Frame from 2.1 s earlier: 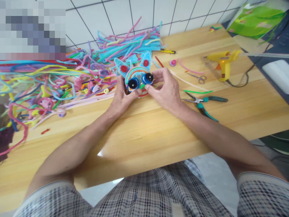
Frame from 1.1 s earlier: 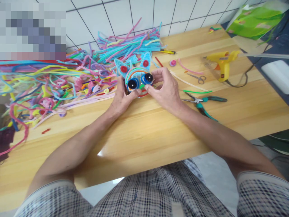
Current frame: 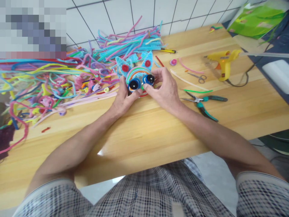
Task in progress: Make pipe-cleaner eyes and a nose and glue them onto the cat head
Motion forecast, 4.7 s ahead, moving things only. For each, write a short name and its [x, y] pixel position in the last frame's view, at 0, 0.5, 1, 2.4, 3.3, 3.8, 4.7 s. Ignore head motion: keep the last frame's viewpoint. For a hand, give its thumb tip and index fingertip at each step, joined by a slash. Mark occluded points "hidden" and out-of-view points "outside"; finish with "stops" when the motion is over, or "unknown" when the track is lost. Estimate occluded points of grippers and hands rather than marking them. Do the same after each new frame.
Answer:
left hand: [142, 91]/[134, 77] [140, 88]/[133, 78] [136, 86]/[133, 77] [143, 91]/[133, 79] stops
right hand: [142, 85]/[150, 73] [145, 82]/[149, 74] [145, 83]/[149, 74] [148, 93]/[140, 86] [149, 93]/[141, 86] [148, 87]/[149, 89] [148, 90]/[146, 89]

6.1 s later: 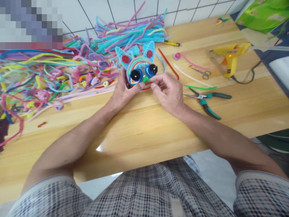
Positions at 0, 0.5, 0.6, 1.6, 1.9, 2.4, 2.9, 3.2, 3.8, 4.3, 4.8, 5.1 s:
blue pipe-cleaner cat head: [140, 69] [139, 70] [140, 70] [135, 67] [136, 67] [139, 68] [139, 68] [142, 68] [146, 67] [145, 68] [144, 69] [143, 67]
yellow hot glue gun: [230, 54] [230, 54] [230, 54] [230, 55] [230, 54] [235, 36] [183, 75] [181, 78] [181, 80] [180, 82] stops
small green pipe-cleaner nose: [146, 80] [145, 80] [146, 81] [140, 76] [142, 75] [145, 77] [143, 77] [145, 77] [148, 76] stops
left hand: [146, 88]/[135, 69] [149, 93]/[133, 72] [149, 93]/[133, 72] [145, 85]/[130, 70] [147, 86]/[132, 69] [149, 86]/[135, 73] [145, 88]/[128, 67] [142, 87]/[122, 56] [148, 75]/[140, 47] [141, 71]/[139, 50] [149, 76]/[142, 53] [148, 75]/[142, 53]
right hand: [149, 84]/[149, 83] [149, 84]/[149, 83] [150, 83]/[150, 82] [227, 69]/[242, 64] [217, 71]/[233, 67] [212, 60]/[212, 50] [172, 88]/[174, 85] [174, 89]/[174, 86] [176, 90]/[178, 88] [175, 91]/[181, 90] stops

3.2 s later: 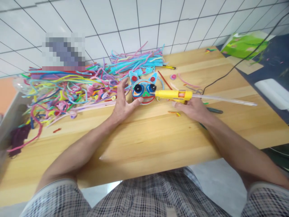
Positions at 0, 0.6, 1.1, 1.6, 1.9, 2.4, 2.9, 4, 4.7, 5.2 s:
left hand: [143, 102]/[129, 79] [148, 94]/[142, 73] [143, 91]/[142, 75] [149, 94]/[144, 77] [148, 94]/[144, 77] [144, 97]/[142, 77] [146, 97]/[143, 77] [147, 96]/[144, 78] [149, 93]/[146, 77] [148, 93]/[145, 78]
right hand: [170, 104]/[170, 102] [171, 105]/[173, 104] [171, 106]/[176, 105] [170, 106]/[176, 108] [170, 106]/[176, 107] [169, 106]/[175, 107] [167, 107]/[169, 106] [168, 106]/[169, 105] [169, 105]/[172, 107] [169, 105]/[174, 108]

